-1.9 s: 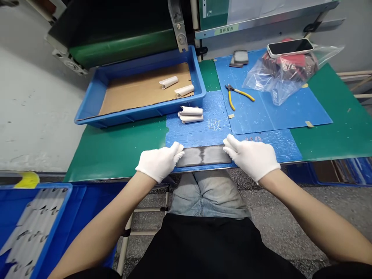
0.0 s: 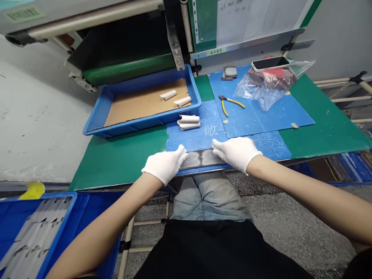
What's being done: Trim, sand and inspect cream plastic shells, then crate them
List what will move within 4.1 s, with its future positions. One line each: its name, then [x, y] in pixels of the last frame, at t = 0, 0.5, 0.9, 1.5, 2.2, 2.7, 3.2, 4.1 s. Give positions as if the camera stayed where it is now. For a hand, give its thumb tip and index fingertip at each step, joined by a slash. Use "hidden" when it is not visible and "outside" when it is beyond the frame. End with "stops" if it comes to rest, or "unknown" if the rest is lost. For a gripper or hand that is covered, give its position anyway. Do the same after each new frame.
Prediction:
cream plastic shell: [181, 154] [186, 164] [190, 165] [190, 160] [190, 156] [190, 158] [180, 162] [178, 161]
cream plastic shell: [217, 148] [210, 158] [208, 160] [235, 148] [212, 153] [213, 154] [220, 157] [220, 156]
left hand: [186, 157]/[182, 153] [184, 158]/[193, 164] [188, 158]/[197, 166] unknown
right hand: [217, 152]/[217, 146] [212, 152]/[210, 162] [210, 152]/[201, 163] [230, 153]/[233, 146] [214, 160]/[212, 149] stops

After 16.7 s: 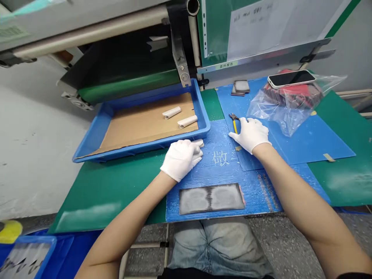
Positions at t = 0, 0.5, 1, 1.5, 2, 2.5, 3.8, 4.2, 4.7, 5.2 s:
cream plastic shell: [195, 143] [189, 162] [192, 162] [178, 163] [171, 180] [166, 191] [190, 205] [199, 203] [183, 205] [190, 236]
cream plastic shell: [195, 151] [198, 160] [202, 160] [196, 176] [220, 178] [247, 190] [230, 204] [217, 200] [229, 201] [230, 232]
left hand: [199, 158]/[194, 152] [201, 162]/[196, 164] [201, 164]/[203, 153] [190, 168]/[188, 163] [175, 184]/[172, 176] [172, 195]/[166, 191] [202, 208]/[192, 200] [203, 207]/[196, 195] [189, 210]/[185, 198] [185, 204]/[204, 225]
right hand: [230, 134]/[241, 125] [197, 168]/[194, 150] [203, 162]/[200, 154] [201, 181]/[207, 173] [220, 183]/[221, 174] [242, 192]/[246, 187] [223, 206]/[227, 197] [217, 204]/[220, 194] [229, 204]/[231, 190] [232, 199]/[214, 216]

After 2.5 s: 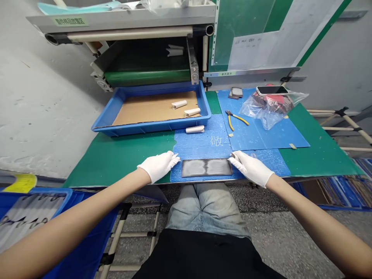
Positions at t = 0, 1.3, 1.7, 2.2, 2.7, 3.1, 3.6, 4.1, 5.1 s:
cream plastic shell: [174, 157] [193, 165] [200, 165] [188, 165] [196, 173] [201, 176] [180, 166] [193, 163] [192, 166]
cream plastic shell: [235, 157] [222, 165] [214, 162] [222, 163] [223, 170] [219, 174] [240, 163] [224, 161] [222, 165]
left hand: [178, 161]/[172, 161] [202, 169]/[193, 167] [203, 168]/[196, 164] [192, 169]/[187, 166] [192, 159]/[205, 171] [198, 166]/[210, 173] [184, 162]/[177, 175] [200, 166]/[192, 163] [199, 174]/[192, 169]
right hand: [232, 161]/[235, 161] [217, 168]/[220, 165] [213, 167]/[215, 163] [222, 167]/[223, 161] [225, 154]/[211, 169] [221, 161]/[212, 172] [241, 159]/[237, 168] [218, 163]/[224, 161] [216, 170]/[220, 168]

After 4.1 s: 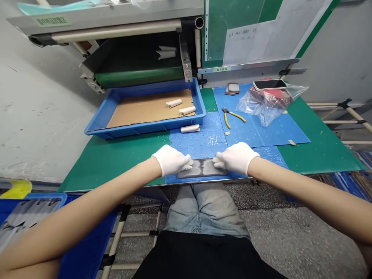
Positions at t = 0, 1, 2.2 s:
cream plastic shell: [187, 164] [186, 167] [175, 167]
left hand: [195, 167]/[187, 164] [193, 175]/[187, 170] [174, 157]/[184, 166]
right hand: [212, 163]/[220, 160] [210, 171]/[215, 168] [225, 151]/[213, 164]

